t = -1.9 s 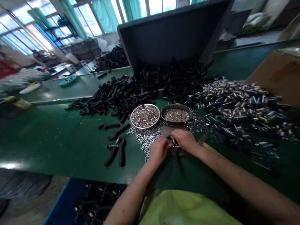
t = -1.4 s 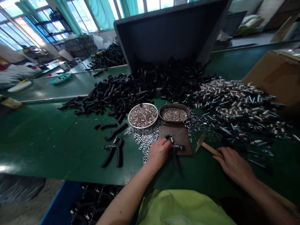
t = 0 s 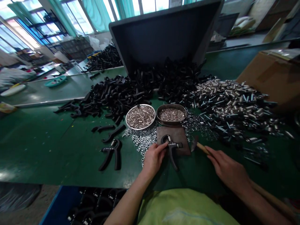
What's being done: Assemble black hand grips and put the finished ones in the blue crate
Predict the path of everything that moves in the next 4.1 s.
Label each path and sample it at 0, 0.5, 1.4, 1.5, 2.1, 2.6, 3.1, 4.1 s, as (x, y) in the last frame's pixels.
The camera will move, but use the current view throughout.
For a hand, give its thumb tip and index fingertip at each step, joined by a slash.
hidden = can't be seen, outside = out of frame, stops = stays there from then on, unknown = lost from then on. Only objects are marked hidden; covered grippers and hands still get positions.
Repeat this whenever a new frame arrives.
wooden-handled hammer: (212, 155) (211, 151) (211, 151) (211, 151) hidden hidden (218, 155) (193, 143)
left hand: (164, 150)/(167, 144) (178, 159)/(174, 149) (166, 116)/(167, 115) (166, 116)/(167, 116) (158, 131)/(155, 129) (167, 144)/(166, 144) (171, 145)/(170, 144) (171, 146)/(167, 140)
right hand: (209, 156)/(205, 147) (177, 119)/(175, 119) (175, 115)/(173, 116) (177, 120)/(175, 120) (173, 135)/(173, 136) (172, 136)/(171, 135) (215, 157)/(219, 154) (189, 141)/(183, 136)

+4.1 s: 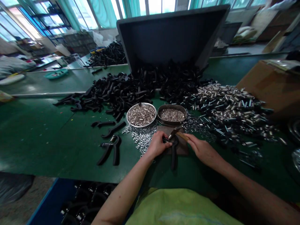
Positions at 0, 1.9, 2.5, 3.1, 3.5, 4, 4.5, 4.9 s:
wooden-handled hammer: (192, 142) (210, 152) (214, 156) stops
black hand grip with spring: (171, 146) (110, 148) stops
black slotted grip handle: hidden hidden (183, 101) (165, 108) (151, 130) (143, 144) (145, 141) (162, 148)
silver coil spring: hidden hidden hidden (215, 112) (224, 108) (185, 143) (180, 146) (174, 149)
left hand: (170, 145)/(167, 139) (103, 148)/(101, 149) (185, 103)/(184, 100) (165, 111)/(163, 107) (154, 139)/(152, 128) (143, 147)/(143, 147) (151, 143)/(150, 142) (176, 149)/(172, 146)
right hand: (189, 141)/(183, 136) (209, 151)/(206, 148) (201, 137)/(196, 135) (218, 114)/(215, 113) (220, 108)/(221, 106) (182, 144)/(181, 137) (182, 146)/(178, 144) (176, 150)/(178, 149)

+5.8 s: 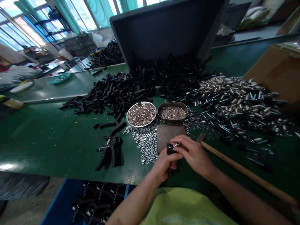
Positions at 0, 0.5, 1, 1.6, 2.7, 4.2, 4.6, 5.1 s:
black slotted grip handle: (169, 154) (172, 161) (174, 154) (176, 156) (163, 150) (160, 144) (163, 145) (168, 145)
silver coil spring: (176, 145) (176, 147) (175, 139) (181, 145) (159, 135) hidden (163, 135) (166, 136)
adjusting screw with black knob: hidden hidden hidden (207, 109) (172, 144) (167, 141) hidden hidden
left hand: (184, 156)/(178, 152) (182, 162)/(177, 160) (175, 141)/(180, 152) (179, 149)/(179, 156) (162, 138)/(162, 143) unknown
right hand: (176, 146)/(171, 143) (195, 131)/(194, 133) (179, 143)/(178, 145) (203, 115)/(201, 113) (171, 143)/(170, 143) (167, 136)/(166, 139) (154, 122)/(155, 124) (142, 114)/(142, 115)

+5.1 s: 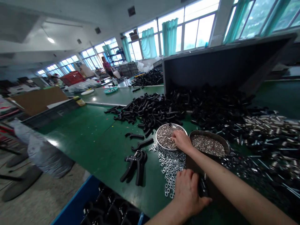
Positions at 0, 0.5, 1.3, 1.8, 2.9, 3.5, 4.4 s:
wooden-handled hammer: outside outside outside outside outside outside (253, 201)
silver coil spring: (200, 173) (204, 176) (206, 177) (208, 177) (200, 168) (208, 172) (212, 181)
left hand: (213, 204)/(198, 179) (209, 201)/(200, 179) (208, 200)/(200, 181) (209, 203)/(205, 177) (189, 167)/(197, 174) (211, 190)/(205, 175) (209, 203)/(201, 180)
right hand: (173, 138)/(174, 139) (199, 152)/(197, 152) (202, 177)/(202, 182) (206, 147)/(204, 147) (208, 177)/(208, 179) (208, 178)/(202, 174) (253, 205)/(238, 188)

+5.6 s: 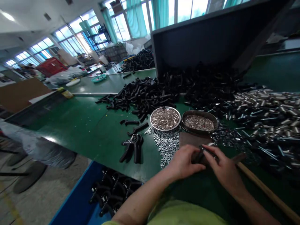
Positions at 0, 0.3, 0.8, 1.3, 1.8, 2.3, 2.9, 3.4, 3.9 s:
black slotted grip handle: (199, 157) (209, 170) (208, 169) (207, 171) (206, 170) (203, 167) (199, 168) (198, 163) (198, 163)
black hooked grip handle: (139, 129) (139, 128) (157, 131) (186, 150) (188, 154) (185, 156) (187, 160) (185, 158) (185, 158)
silver coil spring: (210, 145) (210, 145) (209, 145) (209, 146) (202, 147) (199, 151) (198, 155) (191, 146) (191, 146)
adjusting screw with black knob: hidden hidden hidden (224, 162) (215, 161) hidden hidden (201, 154) (201, 154)
left hand: (201, 162)/(197, 147) (143, 128)/(142, 125) (155, 129)/(157, 126) (202, 161)/(193, 150) (210, 167)/(199, 153) (203, 167)/(188, 137) (204, 174)/(195, 146) (167, 125)/(166, 124) (167, 123)/(167, 123)
right hand: (207, 154)/(203, 148) (204, 154)/(204, 154) (204, 153)/(202, 154) (213, 153)/(206, 152) (205, 156)/(200, 156) (198, 151)/(194, 156) (195, 154)/(196, 157) (176, 123)/(175, 126) (173, 120)/(171, 119)

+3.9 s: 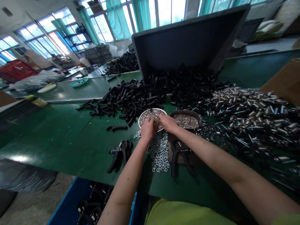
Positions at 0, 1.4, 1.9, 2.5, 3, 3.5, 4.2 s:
wooden-handled hammer: (238, 170) (238, 170) (217, 155) (217, 168) (222, 166) (232, 167) (232, 167)
black slotted grip handle: (187, 160) (188, 162) (187, 162) (186, 163) (187, 164) (172, 153) (175, 152)
black hooked grip handle: (174, 157) (174, 160) (175, 158) (173, 157) (173, 156) (182, 163) (186, 162)
silver coil spring: (180, 144) (180, 144) (181, 145) (180, 146) (181, 146) (184, 146) (186, 146)
adjusting screw with black knob: (189, 151) (190, 151) (190, 152) (190, 152) (191, 154) (175, 144) hidden
left hand: (155, 125)/(155, 124) (177, 148)/(178, 150) (180, 152)/(180, 151) (176, 157)/(175, 151) (175, 158)/(182, 151) (182, 160)/(182, 154) (179, 133)/(181, 131)
right hand: (160, 121)/(159, 120) (214, 156)/(214, 152) (215, 155)/(207, 147) (217, 163)/(211, 158) (218, 167)/(210, 156) (207, 138)/(202, 134) (187, 119)/(186, 120)

